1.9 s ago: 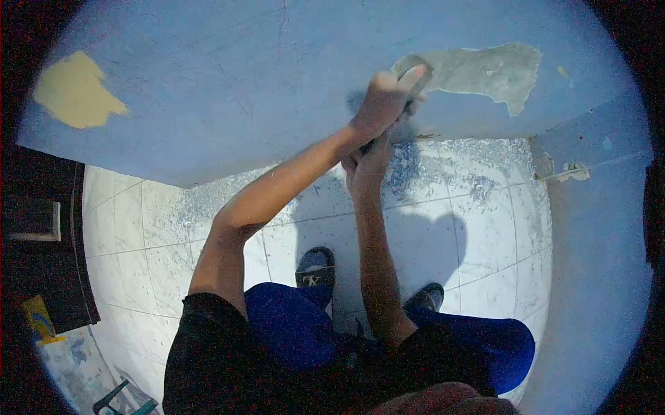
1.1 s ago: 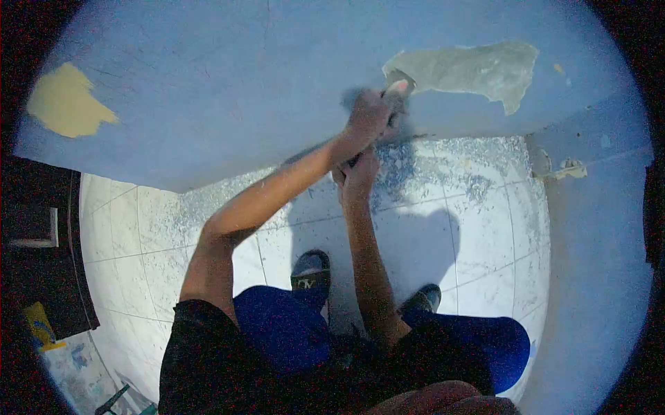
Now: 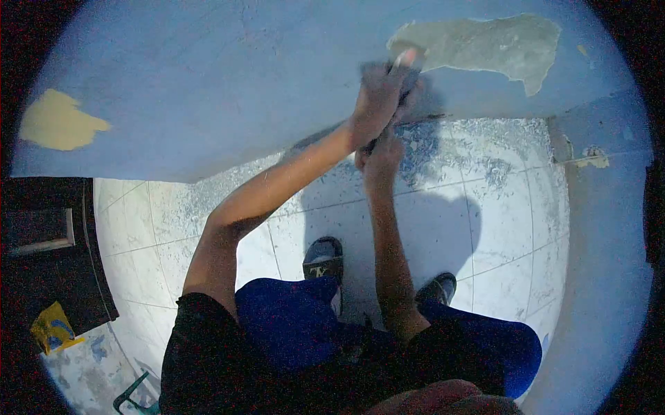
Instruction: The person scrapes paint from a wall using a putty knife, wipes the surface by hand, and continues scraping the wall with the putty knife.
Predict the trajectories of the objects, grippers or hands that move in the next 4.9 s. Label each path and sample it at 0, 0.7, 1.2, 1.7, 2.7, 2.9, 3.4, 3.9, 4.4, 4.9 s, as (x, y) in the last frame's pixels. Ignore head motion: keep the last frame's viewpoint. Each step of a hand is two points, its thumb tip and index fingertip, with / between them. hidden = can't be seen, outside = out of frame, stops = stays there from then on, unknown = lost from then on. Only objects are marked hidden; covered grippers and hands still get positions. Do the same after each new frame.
metal putty knife with black handle: (396, 99) (400, 99) (395, 102) (397, 107) (396, 102) (397, 104) (399, 99) (398, 110) (456, 74) (458, 76)
left hand: (412, 55)/(415, 93) (405, 63)/(416, 94) (398, 66)/(408, 97) (398, 78)/(408, 108) (399, 68)/(410, 100) (400, 75)/(411, 106) (407, 62)/(415, 94) (395, 76)/(408, 95) (373, 147)/(371, 155) (393, 184)/(386, 189)
right hand: (387, 121)/(368, 147) (379, 123)/(372, 132) (382, 130)/(364, 144) (383, 136)/(369, 157) (387, 127)/(372, 149) (388, 135)/(371, 158) (389, 122)/(372, 144) (397, 132)/(385, 148) (463, 100)/(464, 110) (464, 99)/(464, 96)

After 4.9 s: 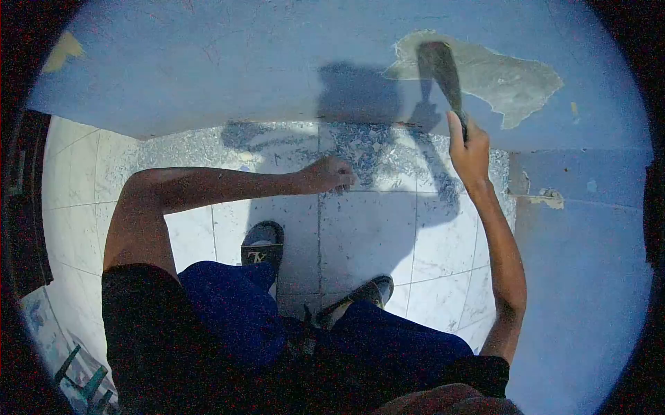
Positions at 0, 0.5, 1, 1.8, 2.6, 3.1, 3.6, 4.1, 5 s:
metal putty knife with black handle: (452, 93) (397, 83) (394, 97) (383, 97) (398, 88) (383, 101) (395, 96) (409, 87) (403, 92)
left hand: (354, 179)/(345, 183) (355, 88)/(366, 107) (415, 58)/(422, 93) (414, 62)/(406, 95) (425, 61)/(413, 98) (408, 66)/(404, 101) (431, 63)/(419, 94) (442, 55)/(430, 90) (435, 56)/(422, 88)
right hand: (452, 116)/(451, 113) (394, 107)/(390, 121) (382, 121)/(362, 135) (350, 125)/(355, 115) (349, 133)/(374, 103) (365, 127)/(345, 149) (380, 119)/(354, 141) (374, 114)/(359, 130) (376, 115)/(361, 128)

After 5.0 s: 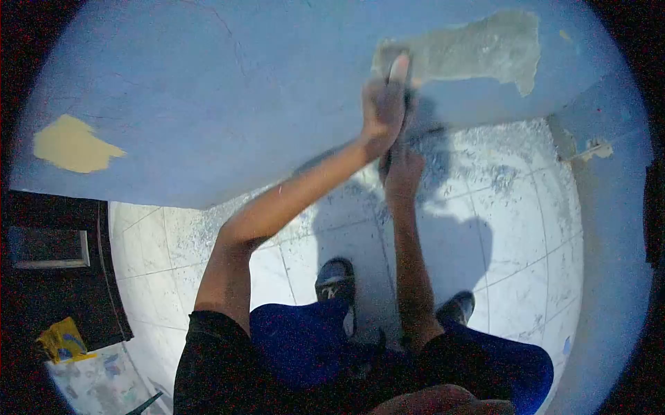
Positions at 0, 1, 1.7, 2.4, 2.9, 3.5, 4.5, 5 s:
metal putty knife with black handle: (399, 106) (407, 100) (401, 112) (413, 101) (412, 112) (406, 111) (404, 103) (410, 102)
left hand: (402, 62)/(412, 95) (406, 55)/(421, 89) (409, 58)/(416, 96) (417, 64)/(416, 89) (415, 65)/(428, 102) (415, 65)/(427, 95) (418, 62)/(424, 87) (415, 56)/(426, 77)
right hand: (389, 136)/(382, 152) (392, 139)/(387, 149) (390, 147)/(394, 153) (405, 138)/(400, 162) (401, 145)/(402, 161) (401, 141)/(380, 162) (399, 134)/(387, 158) (406, 130)/(391, 151)

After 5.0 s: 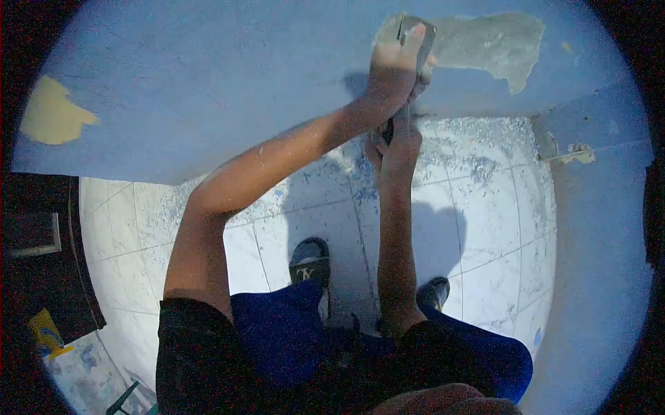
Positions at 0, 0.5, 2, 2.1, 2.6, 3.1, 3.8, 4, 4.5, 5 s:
metal putty knife with black handle: (409, 81) (404, 79) (459, 77) (451, 74) (458, 89) (418, 87) (409, 96) (405, 92) (400, 88) (403, 85)
left hand: (422, 37)/(428, 59) (417, 23)/(433, 69) (312, 186)/(306, 155) (314, 182)/(310, 151) (298, 185)/(295, 151) (301, 180)/(301, 155) (409, 48)/(418, 61) (421, 53)/(429, 83) (423, 48)/(430, 72) (423, 46)/(424, 73)
right hand: (401, 109)/(383, 129) (383, 111)/(376, 130) (478, 92)/(477, 107) (468, 92)/(462, 108) (462, 96)/(464, 117) (417, 100)/(411, 125) (410, 117)/(387, 120) (408, 114)/(384, 127) (401, 117)/(378, 137) (393, 117)/(366, 135)

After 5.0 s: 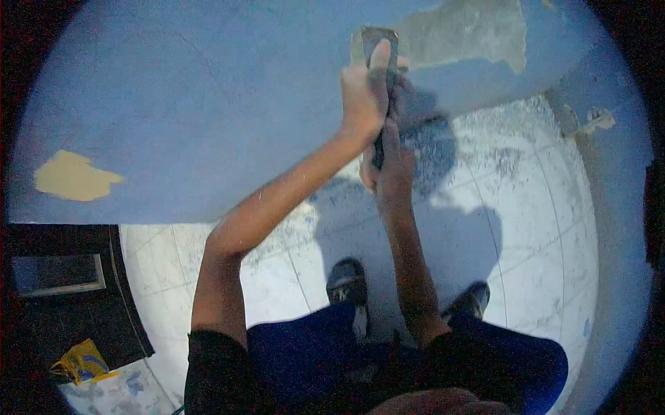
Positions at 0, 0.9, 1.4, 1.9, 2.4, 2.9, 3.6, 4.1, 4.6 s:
metal putty knife with black handle: (387, 95) (391, 98) (401, 96) (392, 95) (388, 94) (348, 168) (356, 171) (380, 176) (396, 127)
left hand: (390, 51)/(406, 77) (397, 38)/(414, 68) (401, 48)/(418, 69) (374, 49)/(409, 75) (373, 41)/(405, 75) (348, 137)/(354, 152) (367, 157)/(364, 161) (369, 149)/(375, 156) (395, 84)/(417, 107)
right hand: (386, 130)/(365, 153) (399, 114)/(388, 142) (388, 148)/(392, 126) (372, 156)/(392, 119) (373, 156)/(389, 116) (346, 198)/(356, 211) (344, 202)/(355, 211) (376, 224)/(371, 235) (400, 155)/(394, 168)

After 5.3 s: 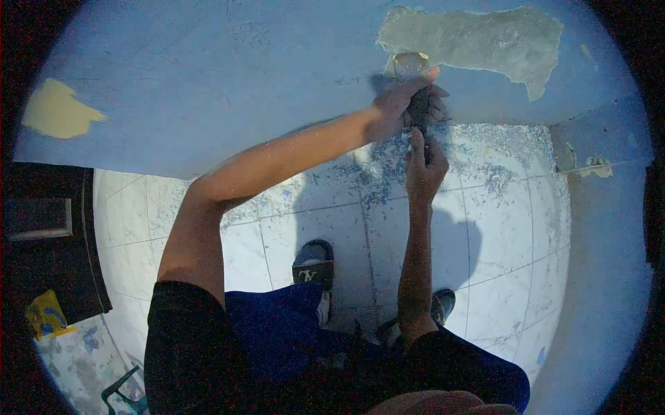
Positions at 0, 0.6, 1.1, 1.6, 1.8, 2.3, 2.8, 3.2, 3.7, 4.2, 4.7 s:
metal putty knife with black handle: (418, 106) (416, 95) (416, 97) (437, 100) (444, 103) (508, 116) (473, 147) (459, 164) (439, 187) (419, 208) (406, 184)
left hand: (434, 71)/(442, 100) (426, 62)/(437, 91) (407, 79)/(413, 91) (426, 107)/(430, 121) (429, 114)/(432, 122) (433, 80)/(442, 76) (452, 166)/(453, 122) (488, 227)/(494, 185) (497, 256)/(505, 219) (509, 210)/(485, 192) (468, 110)/(462, 110)
right hand: (417, 133)/(410, 146) (414, 122)/(412, 130) (416, 129)/(416, 130) (436, 116)/(450, 139) (446, 109)/(457, 139) (537, 191)/(530, 213) (501, 166)/(504, 207) (434, 195)/(446, 235) (466, 212)/(464, 238) (454, 210)/(449, 237) (408, 156)/(420, 201)

